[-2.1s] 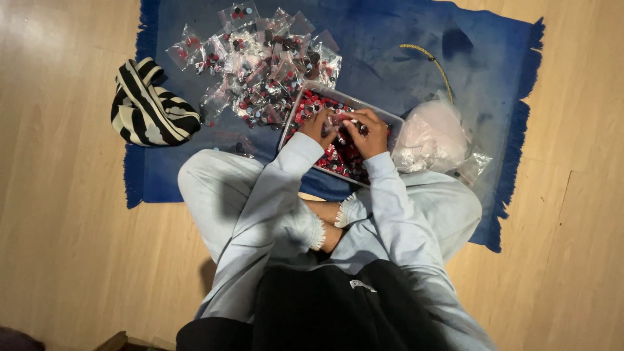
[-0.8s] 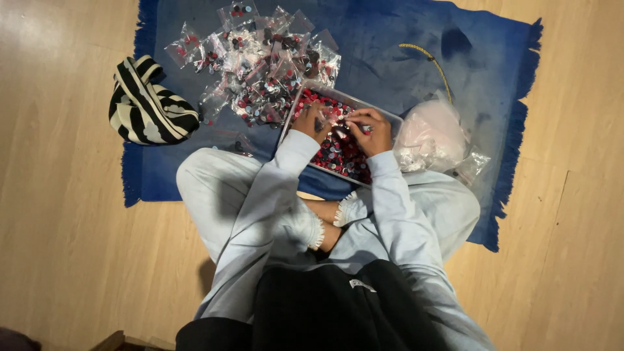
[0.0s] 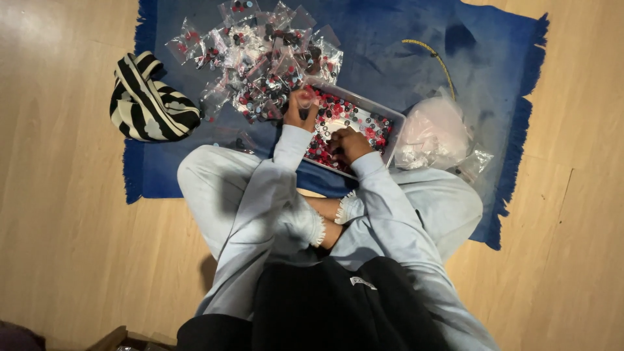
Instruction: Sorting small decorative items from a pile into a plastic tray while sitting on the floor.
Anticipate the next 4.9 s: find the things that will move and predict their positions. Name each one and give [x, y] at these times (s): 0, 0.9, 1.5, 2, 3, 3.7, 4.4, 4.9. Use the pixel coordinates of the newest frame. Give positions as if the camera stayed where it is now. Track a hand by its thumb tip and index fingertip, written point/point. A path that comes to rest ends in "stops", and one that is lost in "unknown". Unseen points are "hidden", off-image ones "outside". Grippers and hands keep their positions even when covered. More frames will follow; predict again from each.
small clear plastic bag of buttons: [306, 104] [318, 111] [325, 114] [327, 117] [318, 111] [320, 111] [325, 114] [326, 115]
left hand: [320, 101]/[308, 91] [330, 112]/[319, 102] [336, 122]/[328, 105] [335, 125]/[329, 105] [332, 111]/[322, 98] [334, 112]/[324, 101] [333, 117]/[328, 102] [335, 120]/[325, 101]
right hand: [332, 159]/[331, 148] [351, 133]/[347, 129] [362, 135]/[372, 128] [342, 131]/[340, 130] [331, 139]/[341, 116] [336, 129]/[331, 121] [346, 126]/[349, 125] [346, 123]/[347, 113]

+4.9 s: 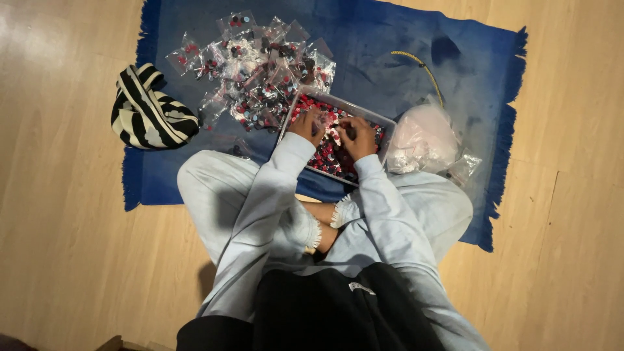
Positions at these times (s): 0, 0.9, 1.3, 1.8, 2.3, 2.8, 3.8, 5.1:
small clear plastic bag of buttons: [319, 124] [321, 120] [319, 124] [305, 117] [316, 125] [309, 119] [310, 119] [303, 115]
left hand: [328, 129]/[317, 111] [327, 129]/[321, 111] [328, 128]/[323, 112] [319, 115]/[310, 106] [326, 130]/[320, 114] [323, 120]/[312, 108] [324, 118]/[314, 110] [317, 115]/[305, 106]
right hand: [337, 130]/[338, 120] [344, 131]/[342, 125] [348, 120]/[349, 114] [324, 150]/[323, 148] [340, 135]/[341, 133] [331, 132]/[333, 121] [338, 144]/[337, 138] [314, 156]/[313, 151]

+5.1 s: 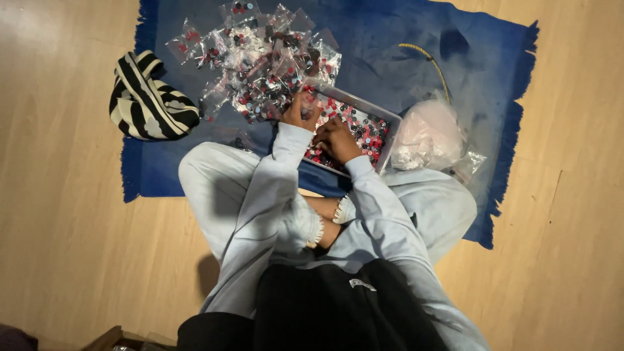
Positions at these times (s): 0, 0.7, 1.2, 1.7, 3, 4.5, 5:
small clear plastic bag of buttons: [308, 105] [330, 115] [319, 112] [324, 115] [313, 107] [329, 118] [316, 107]
left hand: [323, 105]/[311, 96] [338, 124]/[329, 110] [328, 116]/[321, 101] [334, 121]/[326, 109] [328, 105]/[317, 95] [338, 120]/[330, 105] [329, 106]/[317, 95]
right hand: [317, 148]/[317, 143] [340, 112]/[340, 105] [336, 138]/[337, 131] [350, 130]/[353, 127] [340, 144]/[344, 138] [356, 121]/[361, 117] [352, 128]/[358, 120]

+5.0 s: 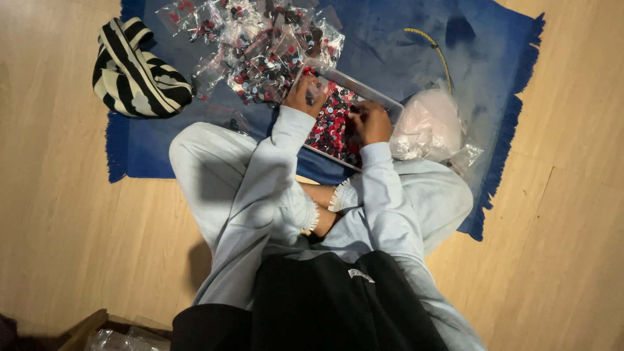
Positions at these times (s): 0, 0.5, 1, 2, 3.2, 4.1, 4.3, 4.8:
small clear plastic bag of buttons: [315, 92] [315, 93] [316, 92] [312, 90] [335, 108] [321, 95] [323, 94] [330, 104]
left hand: [328, 92]/[316, 79] [328, 91]/[318, 78] [326, 92]/[318, 78] [329, 88]/[316, 76] [339, 120]/[338, 98] [332, 99]/[326, 83] [333, 100]/[327, 83] [340, 112]/[338, 93]
right hand: [350, 117]/[357, 108] [336, 120]/[337, 116] [331, 125]/[333, 124] [322, 132]/[320, 127] [333, 109]/[340, 92] [314, 135]/[318, 129] [327, 127]/[330, 126] [338, 103]/[342, 95]

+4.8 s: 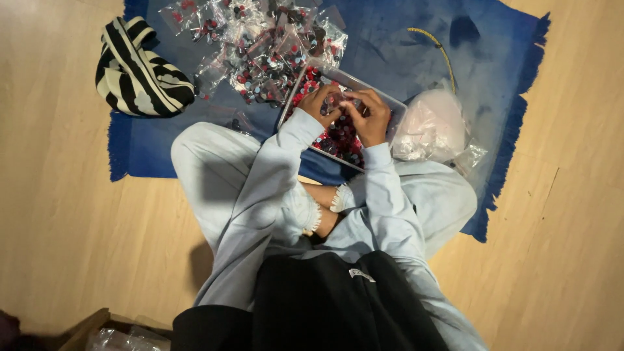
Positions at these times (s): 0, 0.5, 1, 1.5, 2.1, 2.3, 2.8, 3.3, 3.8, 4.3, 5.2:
small clear plastic bag of buttons: [332, 102] [303, 83] [319, 92] [328, 96] [322, 96] [324, 96] [332, 97] [320, 93] [323, 95] [323, 98] [309, 88]
left hand: [342, 111]/[340, 92] [319, 81]/[311, 73] [330, 90]/[324, 81] [344, 104]/[329, 86] [336, 99]/[323, 87] [338, 103]/[324, 91] [343, 108]/[327, 94] [337, 98]/[319, 87] [335, 103]/[319, 89] [337, 106]/[320, 88] [326, 87]/[314, 81]
right hand: [340, 101]/[345, 94] [310, 138]/[308, 123] [345, 108]/[345, 103] [353, 99]/[356, 88] [332, 117]/[335, 113] [349, 115]/[354, 113] [352, 97]/[353, 91] [347, 127]/[345, 122] [344, 127]/[346, 123] [353, 112]/[352, 114] [318, 123]/[322, 111]

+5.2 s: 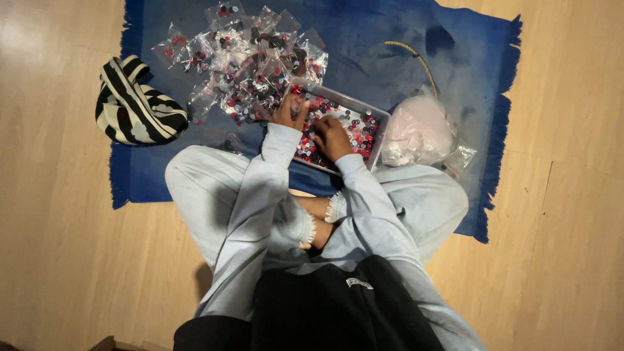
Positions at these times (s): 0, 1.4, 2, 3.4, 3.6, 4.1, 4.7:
small clear plastic bag of buttons: [297, 106] [301, 108] [326, 120] [312, 117] [299, 110] [306, 118] [296, 110]
left hand: [312, 103]/[302, 99] [317, 108]/[303, 101] [330, 131]/[321, 118] [324, 121]/[315, 111] [317, 108]/[304, 102] [319, 118]/[308, 110] [312, 106]/[298, 100]
right hand: [310, 137]/[313, 126] [331, 152]/[334, 148] [331, 120]/[336, 106] [335, 113]/[334, 105] [327, 127]/[328, 122] [330, 118]/[330, 117] [303, 138]/[307, 115]

